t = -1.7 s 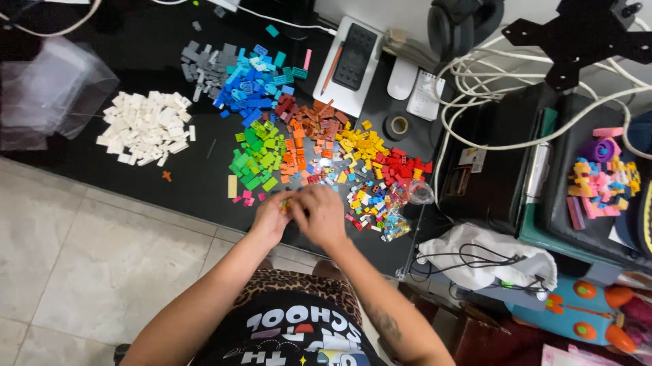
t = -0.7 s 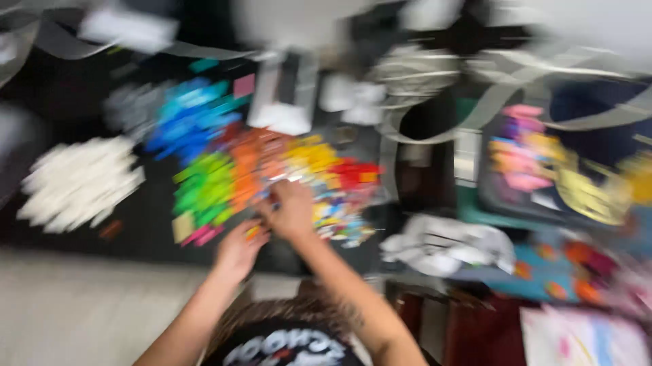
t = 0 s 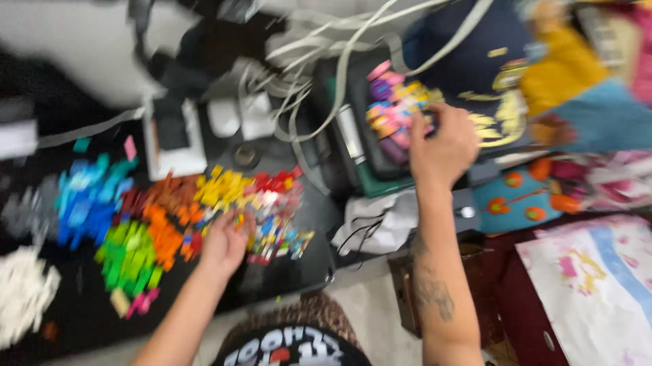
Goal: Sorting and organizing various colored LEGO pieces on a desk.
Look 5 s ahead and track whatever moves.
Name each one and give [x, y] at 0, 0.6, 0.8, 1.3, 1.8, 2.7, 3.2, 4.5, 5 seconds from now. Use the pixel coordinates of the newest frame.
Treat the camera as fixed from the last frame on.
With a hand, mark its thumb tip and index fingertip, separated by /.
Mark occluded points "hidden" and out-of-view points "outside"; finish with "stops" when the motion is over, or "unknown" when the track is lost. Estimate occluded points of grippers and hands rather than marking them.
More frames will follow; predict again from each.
small clear bag of translucent LEGO pieces: [289, 229] [289, 229] [289, 229] [289, 229] [289, 229] [299, 214] [298, 225] [302, 232] [277, 224]
handful of small colored LEGO pieces: [237, 219] [233, 256] [227, 257] [236, 261] [230, 262] [274, 217] [292, 197] hidden hidden
left hand: [230, 211]/[240, 211] [225, 246]/[236, 247] [220, 248]/[231, 249] [229, 250]/[240, 251] [222, 252]/[232, 251] [270, 208]/[280, 208] [288, 191]/[295, 187] [301, 195]/[292, 188] [207, 221]/[199, 211]
right hand: [410, 118]/[424, 113] [279, 234]/[280, 216] [278, 242]/[277, 228] [258, 260]/[260, 240] [279, 258]/[280, 244] [301, 181]/[310, 175] [297, 193]/[300, 192] [303, 194]/[302, 194] [284, 209]/[297, 192]

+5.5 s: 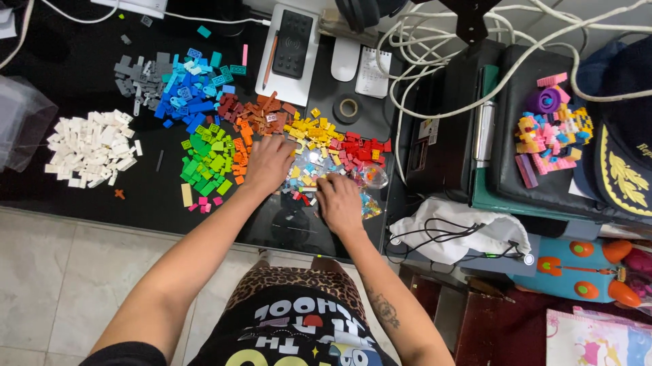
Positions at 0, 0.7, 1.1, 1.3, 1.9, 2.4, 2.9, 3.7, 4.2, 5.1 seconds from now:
small clear bag of translucent LEGO pieces: [370, 193] [370, 193] [370, 193] [370, 193] [370, 193] [370, 193] [370, 193] [370, 193] [364, 196] [388, 188]
left hand: [293, 159]/[295, 147] [282, 173]/[280, 164] [276, 171]/[277, 166] [296, 182]/[296, 166] [317, 211]/[320, 199] [322, 222]/[324, 207] [319, 188]/[318, 185] [329, 192]/[330, 196] [363, 168]/[361, 163] [328, 194]/[336, 182]
right hand: [317, 193]/[320, 179] [298, 180]/[301, 174] [321, 164]/[323, 162] [345, 177]/[341, 174] [321, 220]/[332, 212] [327, 212]/[326, 215] [334, 199]/[340, 195] [337, 198]/[339, 188] [370, 176]/[368, 166] [345, 211]/[354, 204]

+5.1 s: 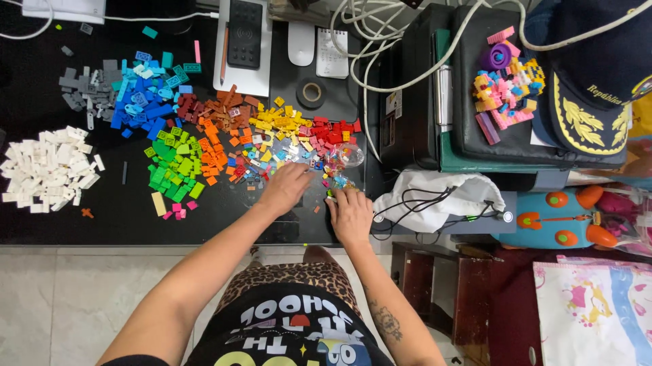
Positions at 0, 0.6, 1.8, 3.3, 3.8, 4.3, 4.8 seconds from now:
left hand: [308, 186]/[314, 173] [321, 160]/[317, 157] [305, 187]/[308, 180] [501, 121]/[504, 116] [508, 130]/[516, 115] [267, 190]/[266, 186] [188, 206]/[166, 189]
right hand: [327, 200]/[335, 191] [315, 177]/[323, 166] [317, 196]/[315, 183] [401, 213]/[418, 202] [449, 195]/[470, 186] [318, 201]/[316, 191] [236, 206]/[229, 194]

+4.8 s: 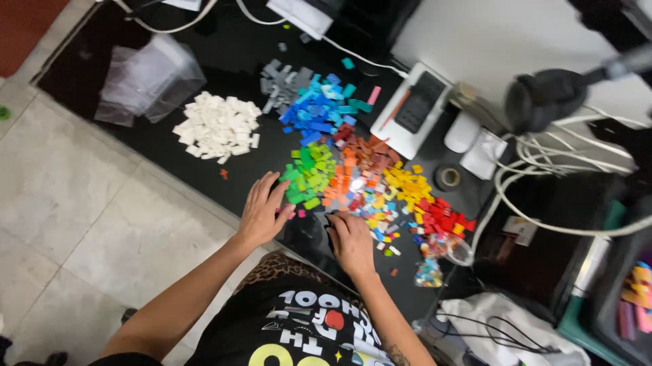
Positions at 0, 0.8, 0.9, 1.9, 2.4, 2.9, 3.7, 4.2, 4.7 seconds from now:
small orange-brown cross-shaped LEGO piece: [223, 173] [242, 188] [245, 190] hidden hidden hidden hidden hidden hidden
empty clear plastic bag: hidden hidden hidden hidden hidden [272, 134] [314, 200] [357, 293] [363, 281]
left hand: [292, 203]/[286, 180] [245, 187]/[240, 177] [247, 188]/[245, 182] [341, 161]/[343, 150] [227, 167]/[223, 163] [272, 155]/[263, 133] [286, 165]/[290, 151] [344, 280]/[351, 260] [299, 253]/[306, 261]
right hand: [329, 229]/[331, 216] [323, 232]/[326, 228] [321, 234]/[323, 230] [355, 245]/[358, 243] [308, 221]/[308, 212] [302, 130]/[302, 113] [310, 163]/[327, 169] [340, 251]/[357, 253] [421, 272]/[421, 266]

